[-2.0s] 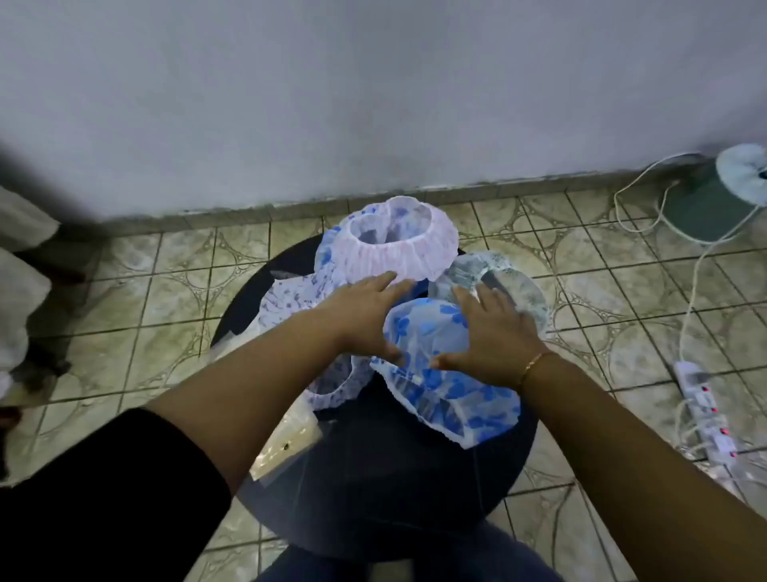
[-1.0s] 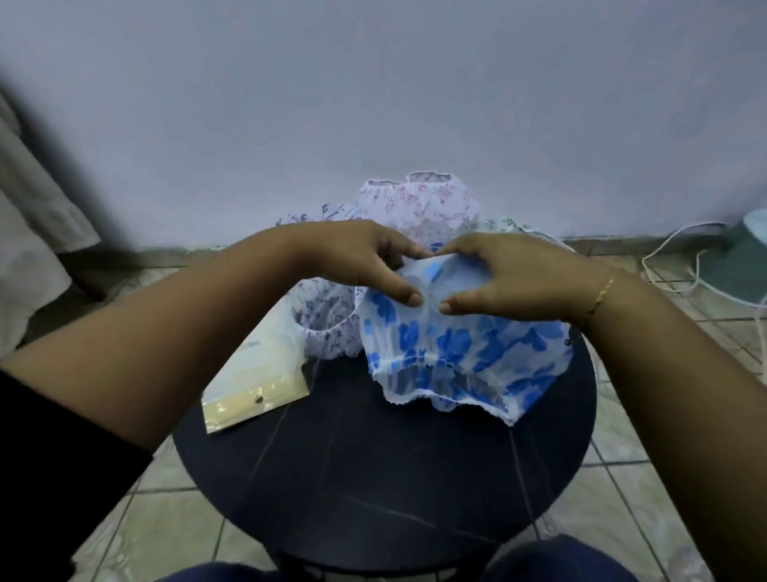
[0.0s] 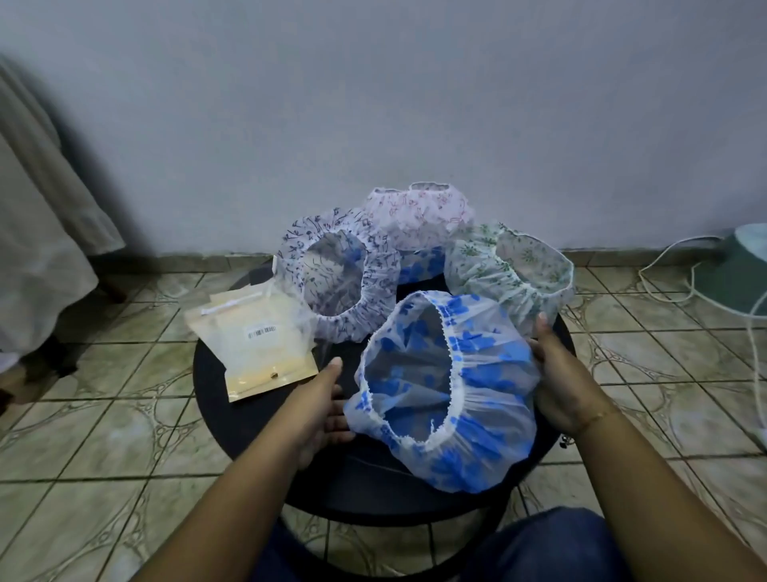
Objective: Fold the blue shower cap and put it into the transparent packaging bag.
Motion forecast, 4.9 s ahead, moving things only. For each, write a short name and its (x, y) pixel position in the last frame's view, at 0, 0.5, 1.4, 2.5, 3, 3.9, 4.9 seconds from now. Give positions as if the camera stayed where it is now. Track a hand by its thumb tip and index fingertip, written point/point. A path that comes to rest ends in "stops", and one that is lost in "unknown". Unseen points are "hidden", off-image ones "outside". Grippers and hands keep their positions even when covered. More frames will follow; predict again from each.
blue floral shower cap: (446, 386) (430, 388) (434, 408) (424, 404) (420, 411) (422, 407) (423, 413)
left hand: (340, 360)/(350, 391) (353, 385)/(360, 393) (318, 373)/(347, 419) (330, 365)/(317, 376) (449, 417)/(422, 351) (462, 445)/(446, 382) (414, 370)/(409, 344)
right hand: (534, 306)/(500, 335) (501, 354)/(491, 363) (525, 361)/(549, 358) (496, 340)/(520, 338) (513, 360)/(496, 366) (502, 390)/(524, 368) (455, 348)/(456, 316)

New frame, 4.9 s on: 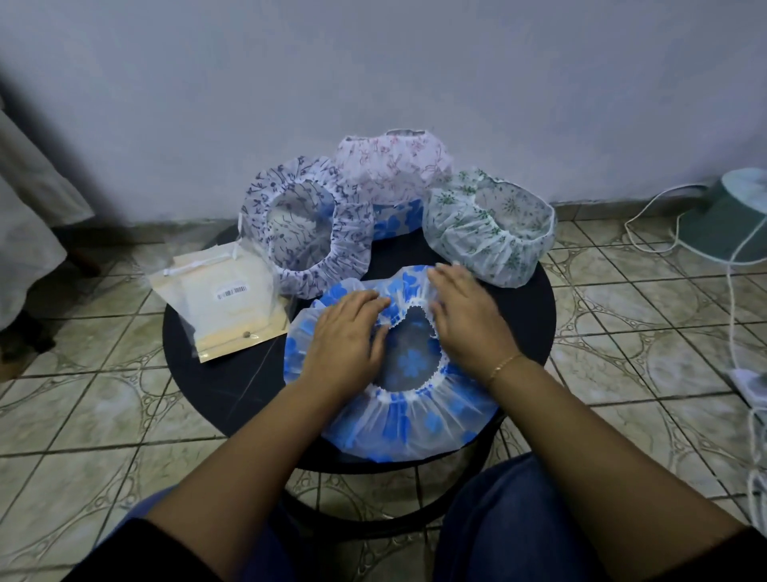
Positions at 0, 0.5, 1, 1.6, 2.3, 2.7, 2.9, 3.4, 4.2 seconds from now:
left hand: (389, 322)/(385, 297) (393, 337)/(378, 309) (419, 327)/(411, 312) (350, 318)/(357, 315) (402, 299)/(408, 282) (405, 306)/(403, 279) (375, 298)/(379, 281) (355, 336)/(353, 307) (431, 436)/(417, 330)
right hand: (431, 298)/(431, 265) (411, 337)/(416, 287) (440, 333)/(445, 326) (420, 319)/(415, 296) (430, 306)/(419, 283) (428, 308)/(422, 281) (426, 304)/(424, 277) (409, 336)/(424, 300) (482, 318)/(508, 304)

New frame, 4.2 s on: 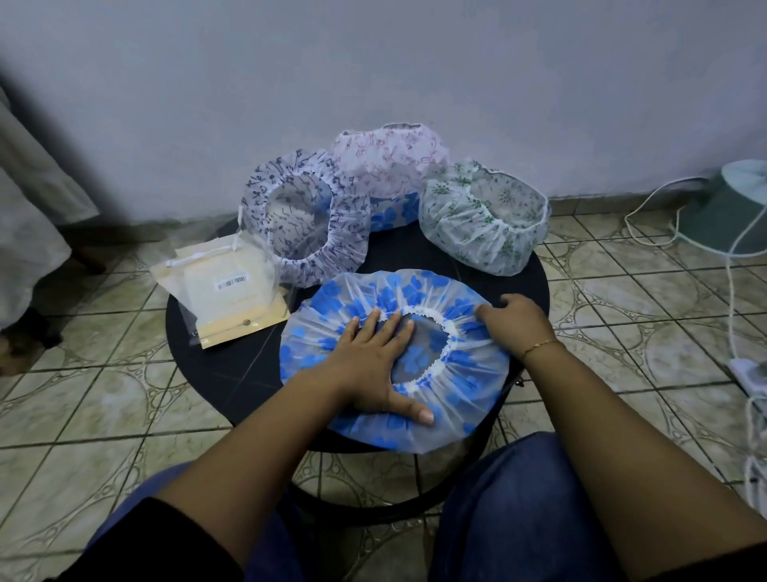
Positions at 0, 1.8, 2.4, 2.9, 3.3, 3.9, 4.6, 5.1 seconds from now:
blue floral shower cap: (398, 358) (384, 346) (373, 345) (375, 345) (375, 345) (371, 349) (387, 335) (391, 340)
left hand: (425, 418)/(412, 317) (386, 342)/(376, 305) (336, 325)/(344, 325) (330, 322)/(320, 285) (389, 318)/(374, 297) (385, 382)/(392, 314) (398, 345)/(386, 306) (397, 349)/(384, 303)
right hand: (476, 304)/(501, 292) (378, 317)/(374, 284) (356, 337)/(362, 292) (344, 369)/(356, 313) (383, 330)/(373, 302) (430, 281)/(457, 293) (447, 298)/(467, 297) (464, 297)/(468, 317)

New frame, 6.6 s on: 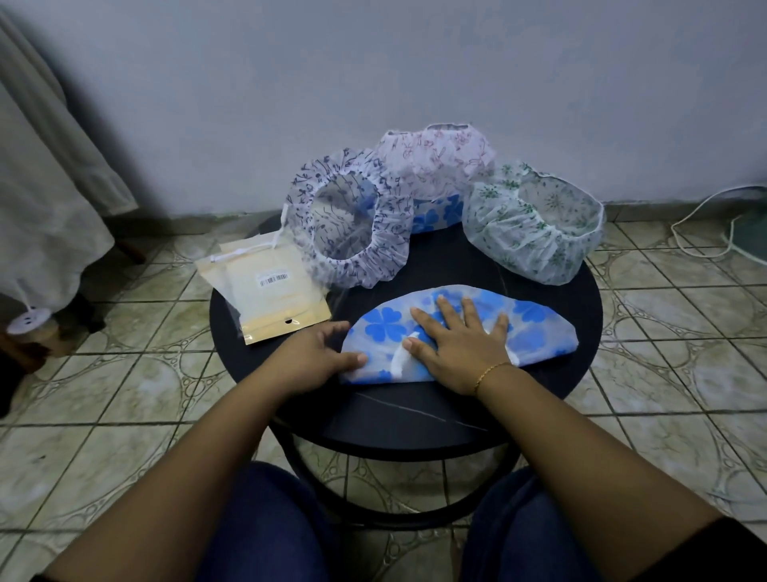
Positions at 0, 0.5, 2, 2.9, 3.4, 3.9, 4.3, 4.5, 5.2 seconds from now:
blue floral shower cap: (453, 336) (452, 336) (436, 358) (444, 343) (444, 337) (445, 335) (441, 325) (442, 322) (438, 319)
left hand: (367, 356)/(353, 324) (361, 353)/(354, 360) (456, 393)/(430, 325) (483, 377)/(426, 294) (464, 398)/(431, 302) (468, 412)/(463, 379) (460, 401)/(442, 396) (460, 376)/(454, 383) (447, 353)/(443, 354)
right hand: (407, 337)/(412, 305) (413, 327)/(430, 292) (436, 293)/(449, 267) (425, 299)/(429, 259) (481, 420)/(457, 359) (495, 441)/(481, 407) (496, 378)/(488, 389) (486, 382)/(482, 372) (478, 340)/(496, 330)

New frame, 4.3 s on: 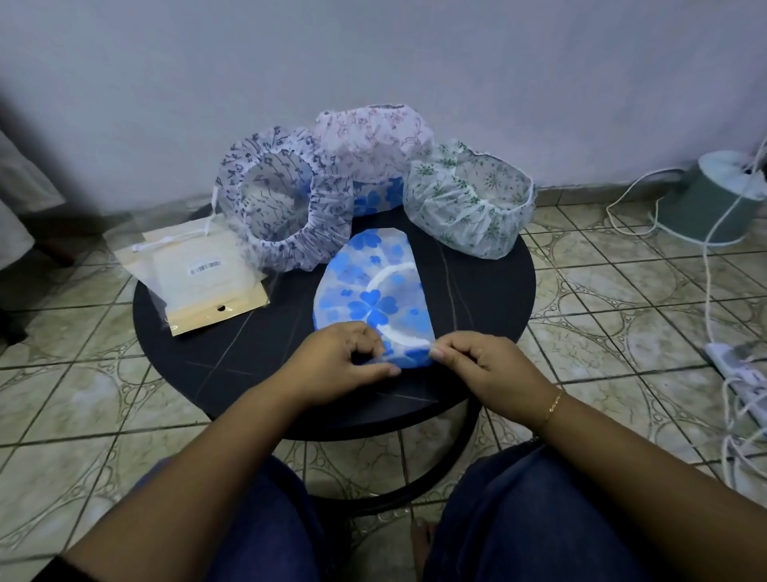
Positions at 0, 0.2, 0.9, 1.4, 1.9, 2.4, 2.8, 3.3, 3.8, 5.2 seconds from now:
left hand: (398, 374)/(382, 371) (396, 349)/(393, 357) (386, 329)/(382, 330) (384, 330)/(386, 320) (387, 362)/(380, 338) (390, 360)/(385, 328) (391, 332)/(346, 342) (377, 315)/(340, 329) (367, 317)/(360, 324) (379, 310)/(366, 297)
right hand: (430, 348)/(425, 360) (421, 352)/(417, 343) (416, 314)/(434, 304) (397, 358)/(410, 355) (401, 357)/(390, 321) (417, 338)/(407, 326) (424, 317)/(416, 306) (426, 316)/(419, 298) (425, 331)/(406, 325) (417, 355)/(394, 340)

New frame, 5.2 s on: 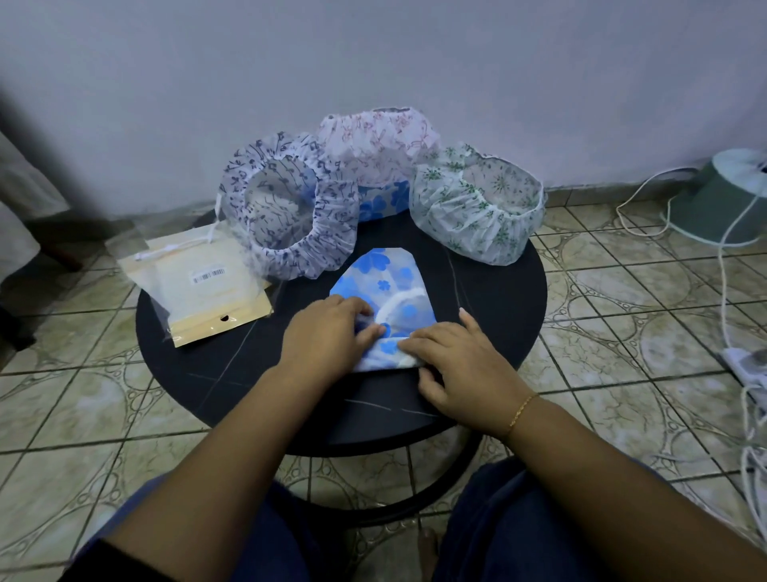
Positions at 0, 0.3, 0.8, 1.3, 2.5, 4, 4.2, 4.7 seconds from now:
left hand: (384, 320)/(372, 306) (381, 332)/(377, 309) (372, 342)/(373, 336) (381, 319)/(349, 332) (333, 315)/(346, 307) (379, 303)/(392, 287) (380, 308)/(391, 286) (381, 317)/(389, 285)
right hand: (424, 368)/(401, 351) (421, 364)/(397, 343) (423, 351)/(397, 340) (416, 314)/(428, 300) (375, 350)/(366, 308) (402, 370)/(374, 338) (409, 364)/(378, 337) (408, 341)/(391, 330)

